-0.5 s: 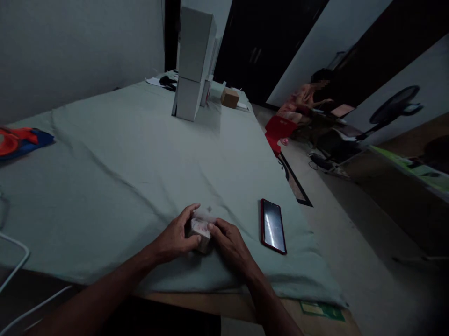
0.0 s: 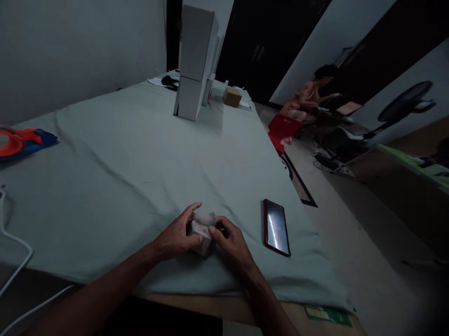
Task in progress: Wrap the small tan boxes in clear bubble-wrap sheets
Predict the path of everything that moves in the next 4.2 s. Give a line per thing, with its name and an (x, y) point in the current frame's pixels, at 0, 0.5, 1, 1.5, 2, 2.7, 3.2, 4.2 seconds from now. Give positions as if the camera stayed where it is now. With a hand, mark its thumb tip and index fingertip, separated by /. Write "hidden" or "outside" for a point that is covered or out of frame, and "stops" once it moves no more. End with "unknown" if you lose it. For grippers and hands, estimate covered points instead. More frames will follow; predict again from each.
left hand: (200, 237)/(201, 203) (200, 231)/(199, 203) (198, 227)/(198, 202) stops
right hand: (209, 227)/(206, 221) (206, 219)/(205, 231) (206, 223)/(199, 223) (206, 223)/(201, 221) (205, 238)/(201, 225) (204, 237)/(200, 226) (214, 231)/(210, 220) (204, 233)/(197, 225)

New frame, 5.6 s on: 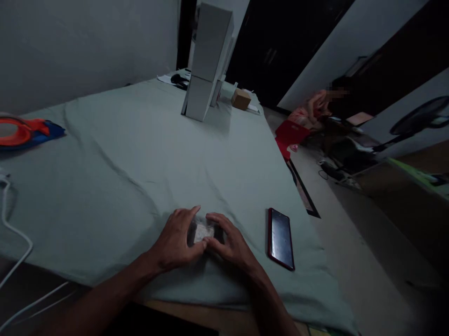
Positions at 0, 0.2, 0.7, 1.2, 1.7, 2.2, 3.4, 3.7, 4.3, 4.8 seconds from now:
clear bubble-wrap sheet: (203, 231) (203, 233) (204, 225) (203, 230) (200, 237) (207, 221) (212, 226) (212, 223) (198, 243) (201, 242)
left hand: (201, 241)/(201, 208) (198, 245)/(202, 209) (198, 242)/(201, 200) (199, 228)/(202, 214) (195, 213)/(207, 209) (196, 213)/(190, 192) (197, 224)/(209, 205) (179, 238)/(200, 217) (176, 310)/(183, 311) (182, 250)/(195, 221)
right hand: (206, 238)/(206, 218) (206, 235)/(203, 224) (215, 205)/(210, 206) (222, 187)/(216, 191) (202, 218)/(207, 212) (227, 208)/(222, 211) (231, 208)/(230, 208) (231, 210)/(231, 204) (211, 264)/(211, 271) (219, 265)/(214, 257)

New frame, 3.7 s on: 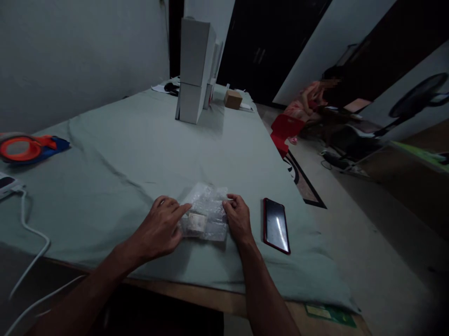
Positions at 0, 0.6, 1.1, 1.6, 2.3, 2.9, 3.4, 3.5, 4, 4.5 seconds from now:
clear bubble-wrap sheet: (206, 214) (194, 233) (198, 232) (196, 229) (196, 229) (196, 228) (190, 221) (194, 226) (193, 226) (188, 223)
small tan box with barcode: (197, 223) (197, 223) (197, 223) (196, 224) (238, 215) stops
left hand: (175, 227)/(193, 207) (175, 290)/(181, 290) (179, 239)/(190, 213) (189, 251)/(193, 208) (192, 261)/(196, 218) (192, 261)/(196, 220) (189, 256)/(194, 220) (188, 259)/(193, 219) (186, 247)/(195, 222) (205, 279)/(210, 239)
right hand: (224, 201)/(225, 196) (206, 249)/(207, 256) (215, 251)/(211, 245) (204, 241)/(202, 212) (241, 222)/(246, 210) (212, 237)/(210, 230) (195, 231)/(190, 229) (201, 235)/(197, 229) (207, 242)/(204, 233) (236, 220)/(240, 204)

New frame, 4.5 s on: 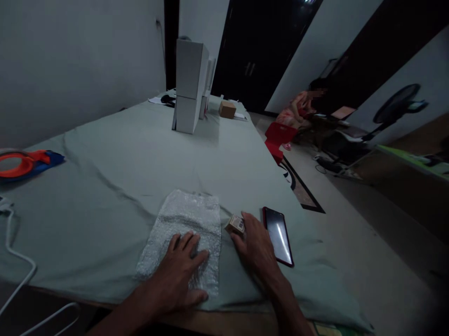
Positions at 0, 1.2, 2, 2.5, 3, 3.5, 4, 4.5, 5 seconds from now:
clear bubble-wrap sheet: (186, 238) (186, 238) (181, 235) (188, 231) (185, 225) (187, 219) (186, 218) (191, 229) (191, 225)
small tan box with barcode: (236, 226) (189, 242) (188, 242) (188, 242) (188, 241) (189, 235) (191, 236) (191, 246) (191, 247)
left hand: (206, 303)/(209, 255) (172, 280)/(179, 239) (151, 284)/(172, 246) (168, 267)/(175, 260) (167, 269)/(175, 269) (179, 244)/(181, 247) (185, 231)/(186, 234) (184, 240)/(187, 239) (184, 238)/(188, 239)
right hand: (236, 234)/(239, 216) (191, 251)/(190, 227) (202, 309)/(192, 269) (205, 268)/(202, 267) (195, 252)/(188, 234) (201, 258)/(200, 228) (200, 235)/(201, 237) (199, 241)/(202, 243) (199, 247)/(193, 243)

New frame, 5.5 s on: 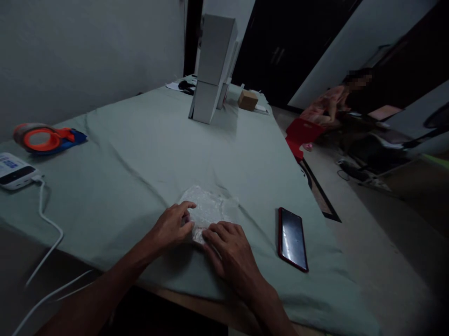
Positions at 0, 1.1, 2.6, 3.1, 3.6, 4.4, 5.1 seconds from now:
clear bubble-wrap sheet: (203, 215) (203, 215) (209, 218) (216, 230) (211, 226) (213, 224) (208, 222)
left hand: (188, 222)/(195, 207) (176, 218)/(172, 223) (195, 236)/(208, 239) (198, 241)/(209, 240) (201, 247)/(210, 245) (202, 246)/(213, 247) (203, 244)/(216, 248)
right hand: (206, 243)/(201, 237) (207, 246)/(195, 232) (222, 257)/(203, 246) (231, 247)/(238, 227) (222, 238)/(230, 219) (222, 241)/(230, 222) (220, 229)/(229, 216)

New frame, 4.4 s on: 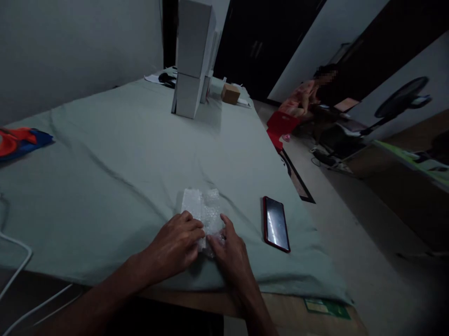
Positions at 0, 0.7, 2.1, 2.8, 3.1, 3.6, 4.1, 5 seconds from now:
clear bubble-wrap sheet: (203, 219) (198, 219) (194, 218) (195, 219) (200, 219) (200, 219) (203, 220) (201, 239)
left hand: (194, 242)/(205, 242) (195, 241)/(208, 243) (193, 239)/(197, 234) (192, 238)/(196, 232) (194, 240)/(200, 229) (197, 240)/(207, 232) (195, 239)/(206, 232) (189, 239)/(198, 217)
right hand: (213, 235)/(221, 216) (211, 224)/(219, 210) (208, 244)/(211, 213) (217, 228)/(222, 205) (210, 227)/(209, 203) (212, 219)/(211, 200) (209, 205)/(212, 195) (215, 245)/(204, 241)

